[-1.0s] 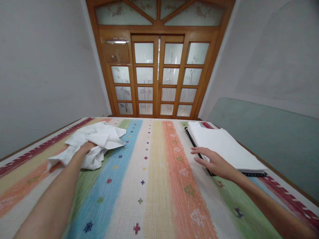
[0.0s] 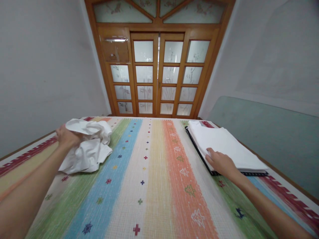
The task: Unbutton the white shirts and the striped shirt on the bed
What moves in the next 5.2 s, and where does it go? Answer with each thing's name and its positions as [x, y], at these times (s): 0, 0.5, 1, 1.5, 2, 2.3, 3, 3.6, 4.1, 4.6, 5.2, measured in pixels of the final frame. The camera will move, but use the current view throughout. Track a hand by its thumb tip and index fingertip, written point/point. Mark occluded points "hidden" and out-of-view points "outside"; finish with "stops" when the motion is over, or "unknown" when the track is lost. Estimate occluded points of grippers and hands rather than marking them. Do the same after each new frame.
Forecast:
white shirt: [223, 147] [223, 147] [223, 147] [223, 146] [222, 145] [223, 146] [213, 140] [163, 183] [170, 189] [164, 171] [156, 174]
right hand: [207, 155]/[208, 152] [206, 155]/[208, 153] [206, 152]/[210, 154] [204, 153]/[206, 155] [204, 153]/[206, 155] [204, 150]/[208, 153] [212, 129]/[209, 132] [173, 151]/[172, 153] [158, 153]/[159, 156] [206, 130]/[205, 132] [177, 153]/[175, 148]

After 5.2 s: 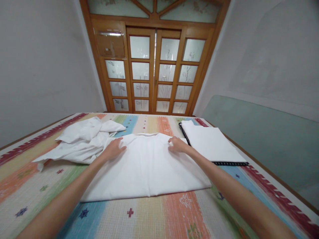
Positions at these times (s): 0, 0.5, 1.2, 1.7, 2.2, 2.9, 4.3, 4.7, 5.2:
white shirt: [150, 166] [147, 166] [146, 179] [142, 189] [153, 181] [154, 177] [148, 167] [153, 183] [153, 189]
left hand: [124, 147]/[123, 140] [127, 145]/[124, 138] [114, 184]/[116, 186] outside outside/[160, 233] [123, 162]/[135, 160] [129, 156]/[127, 164] [135, 141]/[133, 150] [133, 153]/[139, 147]
right hand: [170, 147]/[168, 143] [159, 195]/[154, 176] [166, 156]/[158, 153] [161, 158]/[154, 155] [191, 146]/[187, 139] [155, 218]/[149, 199] [173, 156]/[173, 157] [171, 151]/[169, 152] [150, 173]/[148, 159]

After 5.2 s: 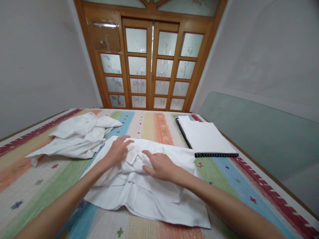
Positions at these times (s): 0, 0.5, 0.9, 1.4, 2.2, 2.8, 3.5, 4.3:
white shirt: [147, 181] [145, 179] [144, 179] [145, 181] [143, 182] [145, 181] [146, 178] [128, 158]
left hand: [129, 147]/[134, 141] [137, 159]/[137, 159] [138, 155]/[136, 161] [139, 165]/[137, 170] [141, 155]/[144, 164] [142, 163]/[144, 170] [137, 157]/[131, 166] [71, 97]/[70, 103]
right hand: [145, 166]/[143, 152] [142, 158]/[137, 156] [138, 155]/[143, 161] [143, 160]/[142, 158] [144, 159]/[143, 158] [147, 163]/[146, 162] [156, 145]/[159, 144] [162, 151]/[169, 148]

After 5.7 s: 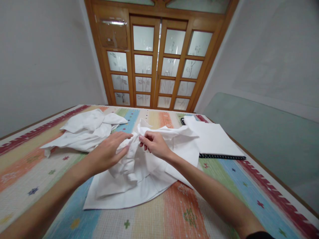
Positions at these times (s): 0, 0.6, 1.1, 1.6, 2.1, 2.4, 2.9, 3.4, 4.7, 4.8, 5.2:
left hand: [130, 146]/[133, 139] [138, 146]/[137, 151] [141, 144]/[139, 152] [143, 147]/[145, 150] [145, 147]/[142, 151] [144, 146]/[143, 148] [148, 146]/[143, 150] [148, 149]/[142, 152] [144, 149]/[139, 156] [144, 148]/[140, 156] [132, 143]/[124, 152]
right hand: [138, 137]/[143, 144] [137, 137]/[144, 144] [142, 137]/[149, 143] [140, 141]/[148, 145] [139, 141]/[148, 144] [139, 144]/[145, 145] [146, 141]/[150, 145] [143, 145]/[148, 146] [143, 156]/[144, 152] [142, 154]/[145, 151] [161, 129]/[162, 131]

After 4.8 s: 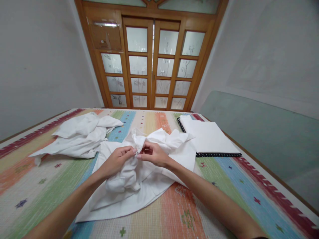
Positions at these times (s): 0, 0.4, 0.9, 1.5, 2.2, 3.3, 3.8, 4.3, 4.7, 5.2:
white shirt: [138, 173] [138, 168] [138, 166] [134, 168] [126, 168] [119, 150] [126, 157] [130, 162] stops
left hand: [138, 151]/[134, 159] [125, 148]/[117, 157] [120, 137]/[122, 146] [96, 119]/[94, 129] [96, 119]/[96, 123] [106, 128]/[97, 136] [123, 141]/[124, 131] [133, 143]/[135, 141] [133, 143]/[137, 145] [132, 144]/[137, 147]
right hand: [136, 158]/[140, 154] [155, 131]/[157, 133] [162, 116]/[162, 118] [144, 137]/[145, 137] [130, 159]/[129, 151] [172, 176]/[175, 171] [127, 139]/[131, 140] [134, 138]/[136, 144] [134, 137]/[137, 142] [131, 143]/[135, 146]

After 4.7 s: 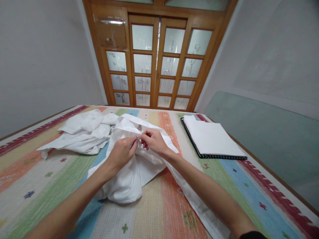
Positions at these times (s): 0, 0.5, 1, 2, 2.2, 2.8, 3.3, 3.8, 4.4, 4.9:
left hand: [137, 141]/[141, 143] [136, 143]/[141, 145] [138, 147]/[140, 147] [125, 146]/[124, 146] [112, 138]/[109, 139] [123, 150]/[125, 145] [136, 149]/[131, 155] [136, 150]/[134, 155] [136, 152]/[136, 157] [137, 153]/[138, 155]
right hand: [139, 135]/[141, 140] [135, 141]/[139, 144] [136, 143]/[138, 146] [154, 124]/[155, 127] [157, 118]/[156, 120] [130, 145]/[135, 149] [136, 145]/[137, 150] [134, 147]/[137, 151] stops

